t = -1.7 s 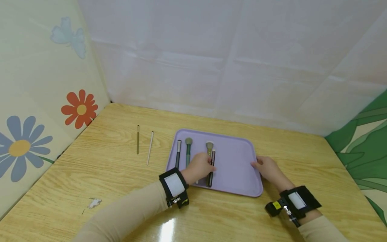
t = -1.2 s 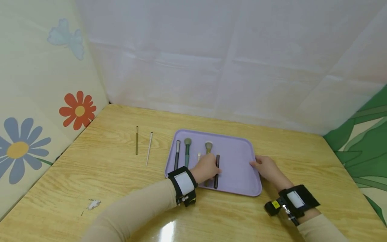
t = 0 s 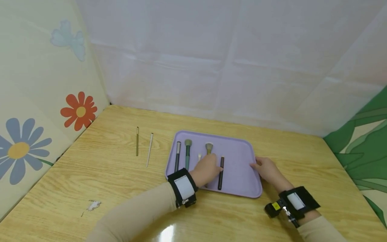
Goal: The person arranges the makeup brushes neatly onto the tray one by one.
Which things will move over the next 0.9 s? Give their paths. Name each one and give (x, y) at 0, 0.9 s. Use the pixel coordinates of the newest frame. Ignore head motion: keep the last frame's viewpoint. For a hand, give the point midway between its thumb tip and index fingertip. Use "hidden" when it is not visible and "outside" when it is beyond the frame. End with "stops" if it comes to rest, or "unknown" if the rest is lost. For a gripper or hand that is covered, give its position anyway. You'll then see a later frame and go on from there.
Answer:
left hand: (227, 168) (206, 158)

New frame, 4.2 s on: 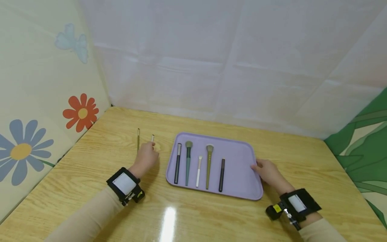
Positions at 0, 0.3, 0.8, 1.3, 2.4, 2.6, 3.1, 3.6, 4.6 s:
thin olive makeup brush: (138, 142) (138, 142) (138, 142) (138, 142) (141, 132) (140, 132) (137, 142) (138, 143) (140, 146)

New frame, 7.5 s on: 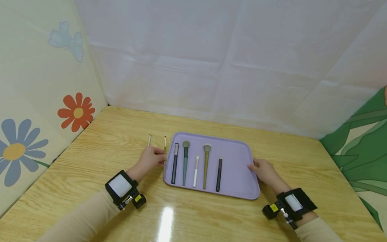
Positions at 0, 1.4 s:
thin olive makeup brush: (164, 158) (180, 163)
left hand: (173, 157) (189, 162)

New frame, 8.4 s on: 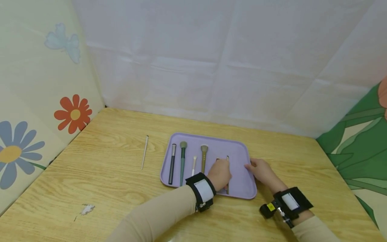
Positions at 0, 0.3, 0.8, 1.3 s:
left hand: (237, 176) (236, 176) (228, 170) (220, 170)

